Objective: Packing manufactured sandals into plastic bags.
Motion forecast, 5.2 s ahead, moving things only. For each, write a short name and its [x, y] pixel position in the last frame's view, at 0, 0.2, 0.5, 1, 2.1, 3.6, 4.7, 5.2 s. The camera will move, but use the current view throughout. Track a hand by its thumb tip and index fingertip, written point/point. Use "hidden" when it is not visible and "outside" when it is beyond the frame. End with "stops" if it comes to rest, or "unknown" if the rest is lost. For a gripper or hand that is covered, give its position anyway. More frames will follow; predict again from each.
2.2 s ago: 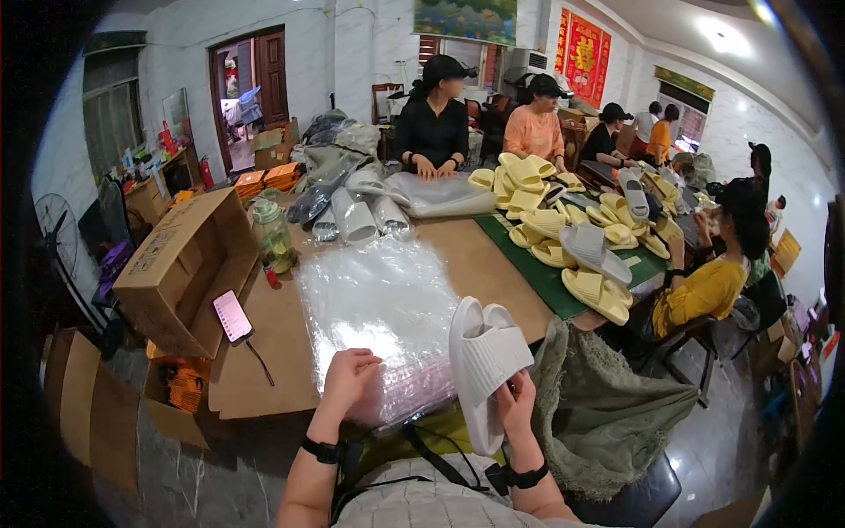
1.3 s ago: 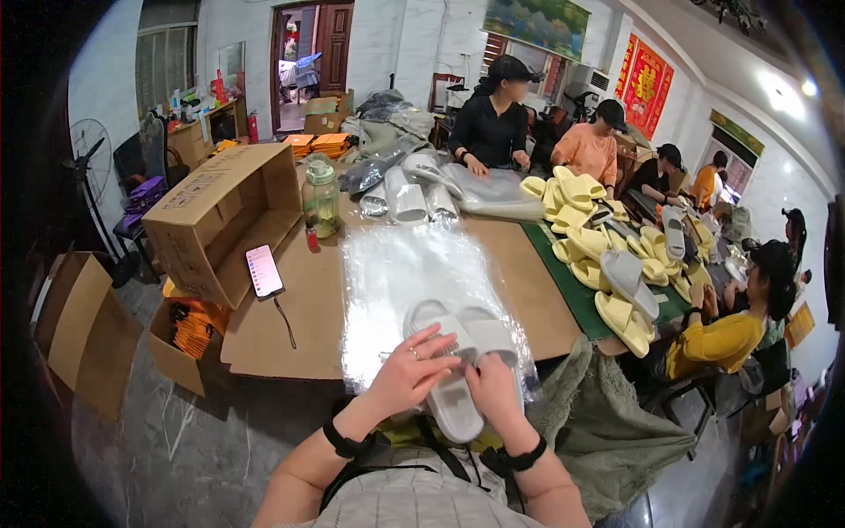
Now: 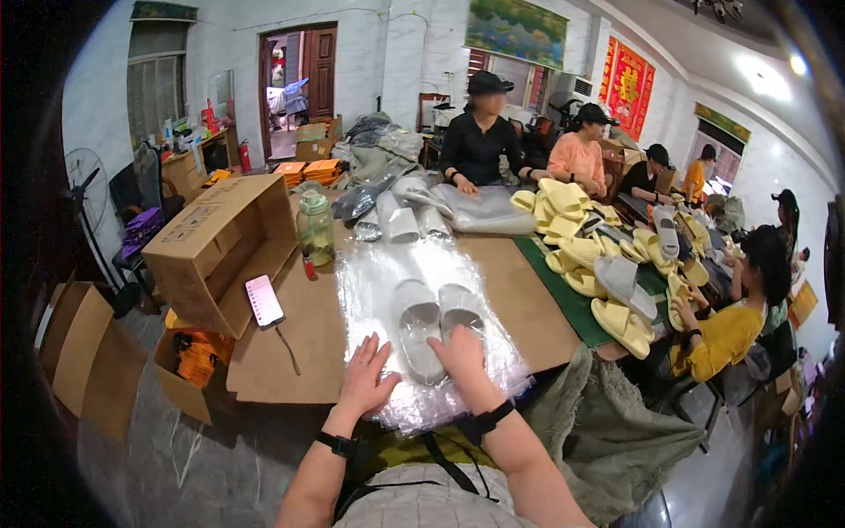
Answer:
left hand: [398, 377]/[388, 345] [389, 377]/[381, 347] [380, 379]/[378, 348] stops
right hand: [429, 342]/[452, 337] [436, 350]/[449, 338] [446, 371]/[450, 360] stops

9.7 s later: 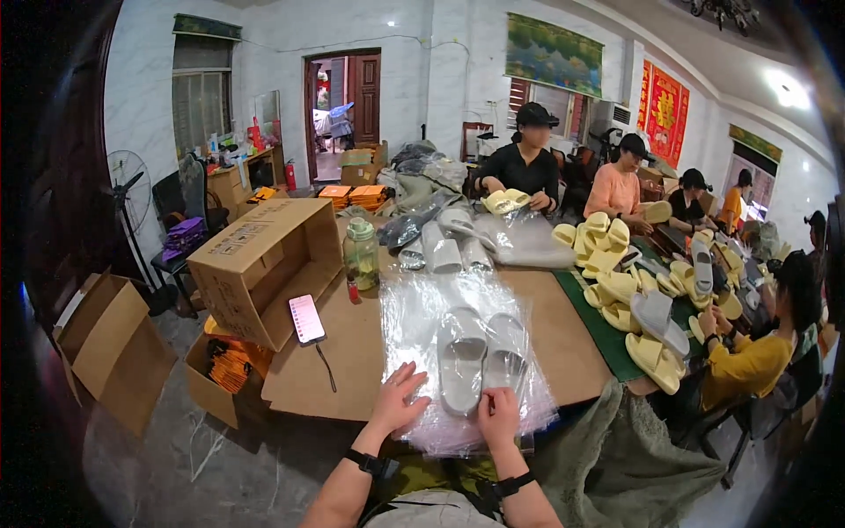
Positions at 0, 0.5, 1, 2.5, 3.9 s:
pair of light grey sandals: [482, 356] [483, 357] [483, 359] [475, 360] [545, 407]
clear plastic bag: [466, 354] [468, 354] [468, 356] [465, 357] [549, 402]
right hand: [485, 396]/[487, 392] [487, 396]/[488, 393] [485, 396]/[487, 392] [480, 396]/[481, 391] [553, 402]/[557, 411]

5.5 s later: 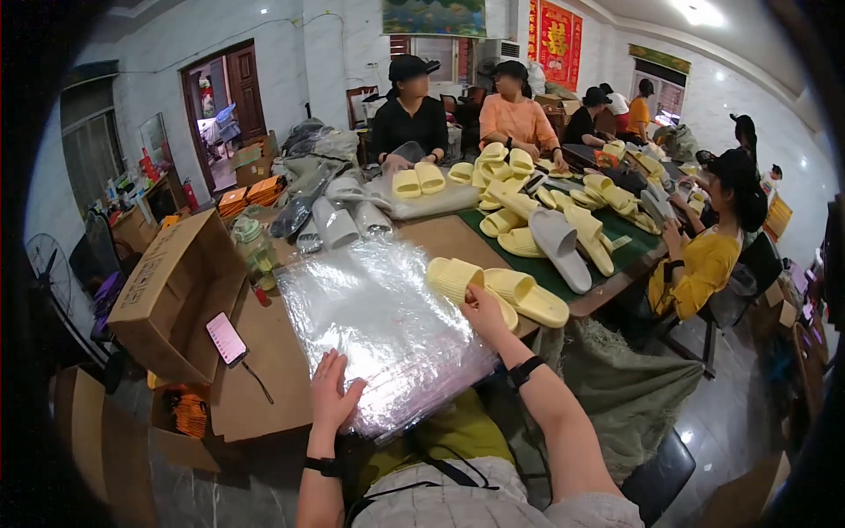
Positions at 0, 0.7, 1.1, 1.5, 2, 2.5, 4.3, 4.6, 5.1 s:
pair of yellow sandals: [491, 290] [490, 304] [495, 303] [452, 276] [384, 343] [418, 325] [456, 318] stops
right hand: [465, 303]/[469, 289] [494, 301]/[510, 289] [494, 297]/[508, 300] [476, 279]/[486, 278] [393, 336]/[411, 335] [429, 316]/[448, 318] [461, 312]/[475, 317] stops

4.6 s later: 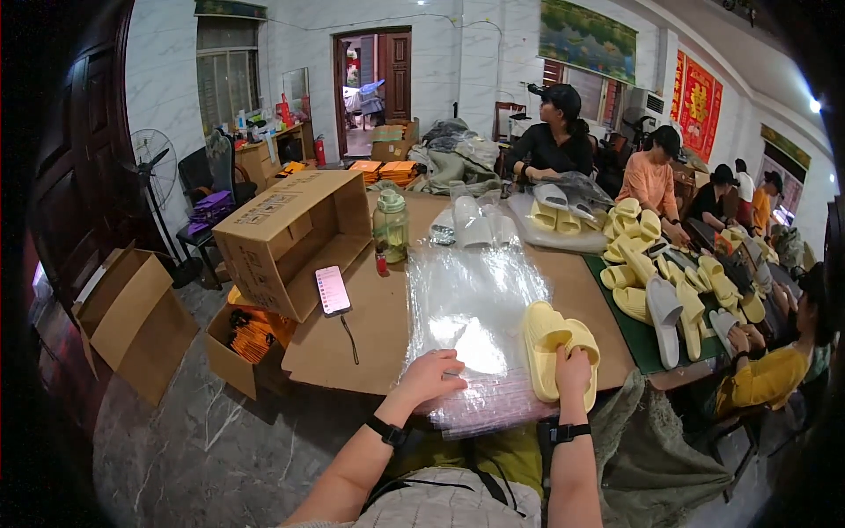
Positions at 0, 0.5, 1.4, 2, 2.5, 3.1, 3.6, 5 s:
pair of yellow sandals: [558, 350] [559, 350] [594, 385] [525, 418] [533, 419] [513, 361] [475, 337] [496, 324]
clear plastic bag: [473, 330] [473, 329] [485, 336] [481, 327] [482, 326] [491, 336] [482, 335] [491, 333]
left hand: [463, 384]/[461, 367] [464, 387]/[462, 369] [462, 369]/[463, 362] [469, 356]/[471, 353] [481, 367]/[483, 359] [501, 393]/[510, 382] [474, 384]/[487, 374] [430, 372]/[433, 371]
right hand: [560, 346]/[570, 356] [561, 346]/[569, 357] [602, 394]/[600, 393] [536, 435]/[541, 419] [533, 428]/[545, 433] [516, 367]/[527, 369] [472, 356]/[483, 347] [562, 382]/[557, 383]

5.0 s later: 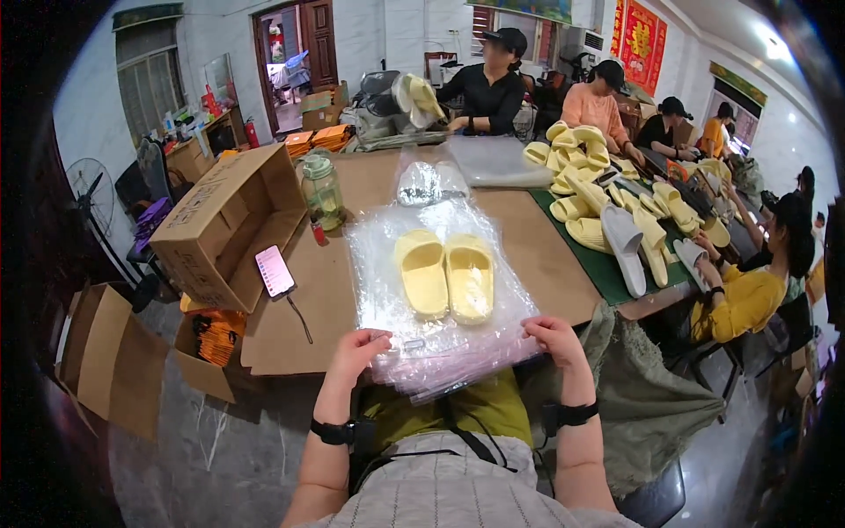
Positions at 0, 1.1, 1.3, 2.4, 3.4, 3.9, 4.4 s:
pair of yellow sandals: [445, 275] [445, 275] [445, 275] [444, 270] [617, 347] [620, 407] [600, 439]
clear plastic bag: [442, 284] [441, 285] [441, 285] [439, 278] [617, 353] [624, 414] [602, 442]
left hand: [386, 336]/[389, 334] [395, 329]/[387, 299] [405, 346]/[394, 313] [409, 347]/[388, 311] [403, 350]/[390, 315] [408, 348]/[396, 314] unknown
right hand: [527, 324]/[522, 326] [499, 331]/[503, 304] [469, 349]/[483, 310] [442, 265]/[453, 265] [621, 355]/[618, 352] [599, 414]/[608, 407] [572, 433]/[578, 429]

